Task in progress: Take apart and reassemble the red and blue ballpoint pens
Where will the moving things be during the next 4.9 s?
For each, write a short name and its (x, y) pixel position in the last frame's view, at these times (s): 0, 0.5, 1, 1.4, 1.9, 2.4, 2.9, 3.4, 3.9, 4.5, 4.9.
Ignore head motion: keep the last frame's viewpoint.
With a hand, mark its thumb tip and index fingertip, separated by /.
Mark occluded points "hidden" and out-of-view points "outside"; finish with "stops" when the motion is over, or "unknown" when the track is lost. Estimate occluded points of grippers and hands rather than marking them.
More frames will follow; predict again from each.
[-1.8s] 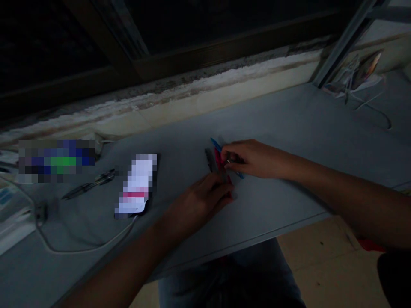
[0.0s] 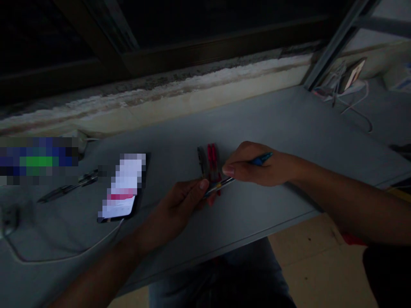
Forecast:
blue ballpoint pen: (234, 177) (219, 160) (210, 154) (212, 152) (208, 156) (205, 162) (203, 159) (202, 162) (221, 171) (218, 174) (219, 178)
left hand: (210, 181)/(208, 208) (194, 169)/(199, 186) (191, 166)/(195, 180) (197, 169)/(198, 184) (200, 173)/(201, 180) (199, 170)/(200, 174) (197, 168)/(198, 171) (194, 171)/(195, 171) (223, 210)/(229, 195) (229, 215)/(226, 205) (231, 222)/(226, 209)
right hand: (220, 179)/(247, 184) (218, 160)/(227, 158) (219, 147)/(225, 145) (224, 141)/(224, 131) (225, 124)/(228, 118) (216, 138)/(234, 153) (218, 143)/(227, 146) (221, 151)/(240, 157) (214, 150)/(233, 155) (210, 160)/(224, 161) (211, 163)/(225, 166)

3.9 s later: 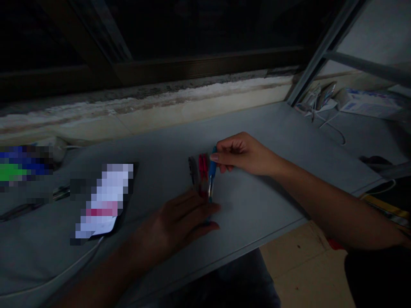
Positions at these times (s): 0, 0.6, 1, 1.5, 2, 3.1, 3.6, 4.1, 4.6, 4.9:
blue ballpoint pen: (211, 183) (208, 186) (209, 190) (208, 190) (207, 185) (207, 187) (231, 179) stops
red ballpoint pen: (207, 174) (207, 174) (207, 174) (207, 174) (207, 174) (207, 174) (207, 174) (205, 180) (206, 176) (194, 178)
left hand: (213, 223)/(219, 207) (219, 228)/(216, 217) (221, 235)/(216, 221) (221, 233)/(215, 223) (219, 228)/(214, 224) (220, 230)/(214, 226) (208, 206)/(210, 188) (212, 212)/(206, 195) (211, 203)/(207, 191) (209, 204)/(207, 190)
right hand: (205, 162)/(223, 167) (200, 172)/(215, 173) (201, 175)/(215, 177) (200, 175)/(215, 177) (200, 174)/(215, 177) (199, 177)/(213, 180) (223, 163)/(234, 166) (207, 188)/(209, 188) (210, 184)/(204, 174) (197, 202)/(213, 183)

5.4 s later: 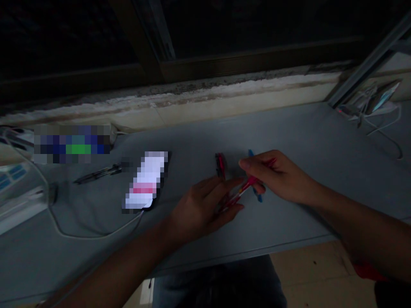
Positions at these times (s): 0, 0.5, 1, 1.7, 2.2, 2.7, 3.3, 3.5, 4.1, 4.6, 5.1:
red ballpoint pen: (243, 189) (240, 183) (230, 174) (229, 166) (229, 167) (227, 164) (226, 166) (224, 169) stops
left hand: (238, 204)/(242, 186) (226, 190)/(230, 195) (220, 181)/(225, 191) (215, 174)/(220, 181) (219, 177)/(221, 181) (218, 175)/(217, 183) (218, 174)/(221, 177) (217, 174)/(220, 173) (217, 175)/(221, 174) (216, 177)/(219, 174) (217, 179)/(218, 175)
right hand: (235, 165)/(256, 189) (236, 165)/(266, 182) (239, 162)/(250, 172) (240, 159)/(242, 157) (249, 157)/(252, 149) (251, 135)/(252, 131) (240, 155)/(245, 157) (239, 150)/(250, 165) (243, 156)/(244, 155) (240, 158)/(248, 170) (239, 161)/(247, 168)

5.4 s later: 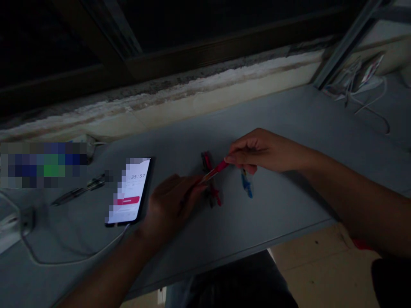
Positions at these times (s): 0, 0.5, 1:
red ballpoint pen: (208, 176) (226, 179) (225, 182)
left hand: (204, 187)/(205, 179) (232, 219)/(231, 218) (233, 226)/(231, 213)
right hand: (222, 164)/(239, 170) (219, 163)/(232, 169) (219, 167)/(231, 173)

